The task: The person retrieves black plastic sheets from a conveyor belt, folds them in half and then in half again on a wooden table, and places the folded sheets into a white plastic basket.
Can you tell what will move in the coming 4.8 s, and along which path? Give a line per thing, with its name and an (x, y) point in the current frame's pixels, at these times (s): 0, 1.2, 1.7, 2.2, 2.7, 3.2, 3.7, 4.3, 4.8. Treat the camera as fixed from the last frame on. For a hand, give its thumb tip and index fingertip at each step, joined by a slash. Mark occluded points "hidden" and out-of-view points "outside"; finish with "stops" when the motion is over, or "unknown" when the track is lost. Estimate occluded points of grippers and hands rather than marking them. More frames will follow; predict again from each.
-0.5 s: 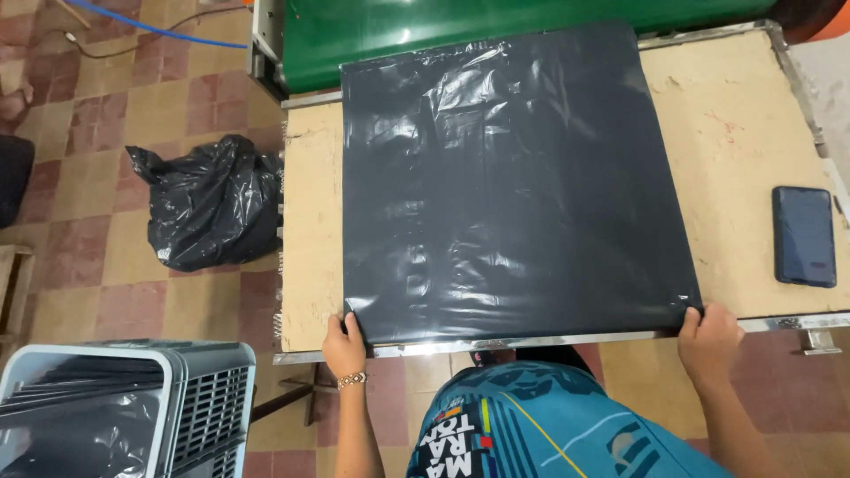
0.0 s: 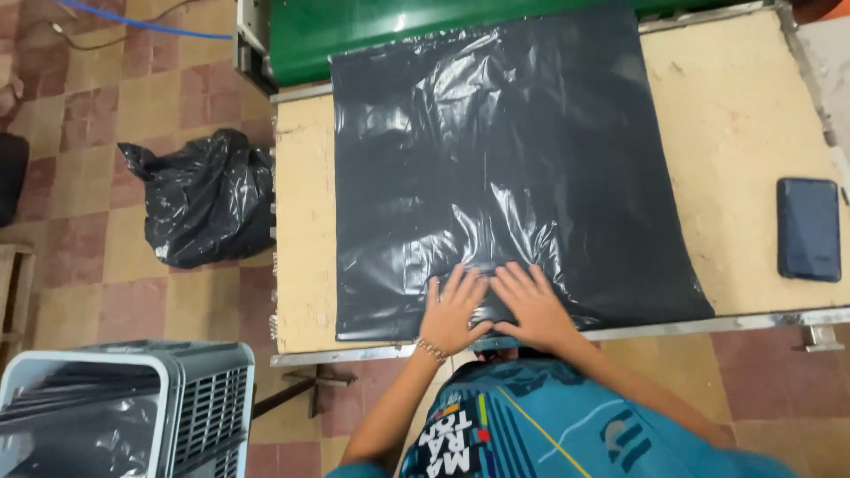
black plastic sheets: (505, 179) (498, 177) (500, 179) (508, 218) (507, 223) (506, 220) (504, 180) (506, 225) (503, 227)
left hand: (488, 325)/(479, 282) (424, 139)/(400, 116) (466, 103)/(470, 104) (394, 161)/(389, 156) (343, 147)/(326, 149) (408, 141)/(393, 117) (327, 115)/(327, 112) (350, 294)/(354, 285) (485, 274)/(477, 238)
right hand: (493, 332)/(493, 284) (577, 97)/(600, 72) (603, 59)/(629, 56) (640, 115)/(630, 116) (654, 133)/(634, 139) (560, 134)/(570, 97) (638, 67)/(639, 62) (675, 263)/(665, 266) (467, 277)/(467, 236)

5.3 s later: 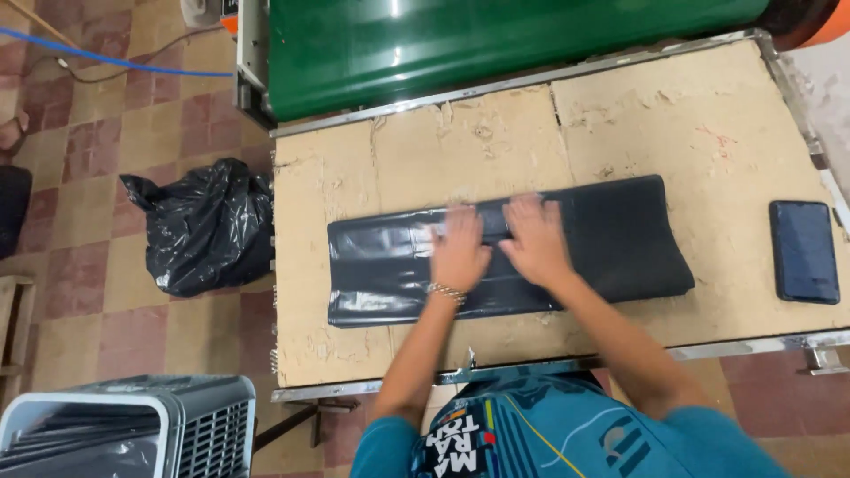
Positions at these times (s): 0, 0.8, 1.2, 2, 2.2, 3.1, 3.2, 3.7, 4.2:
black plastic sheets: (507, 255) (509, 249) (523, 293) (583, 267) (588, 266) (456, 335) (391, 377) outside outside
left hand: (475, 246)/(459, 213) (414, 319)/(414, 305) (489, 296)/(485, 299) (498, 257)/(483, 266) (516, 254)/(489, 255) (396, 412)/(382, 383) (326, 469)/(317, 453) outside outside
right hand: (508, 237)/(519, 201) (446, 323)/(446, 275) (474, 357)/(471, 346) (581, 342)/(577, 338) (620, 307)/(624, 302) (506, 294)/(497, 254) (442, 325)/(431, 281) outside (55, 435)/(69, 417)

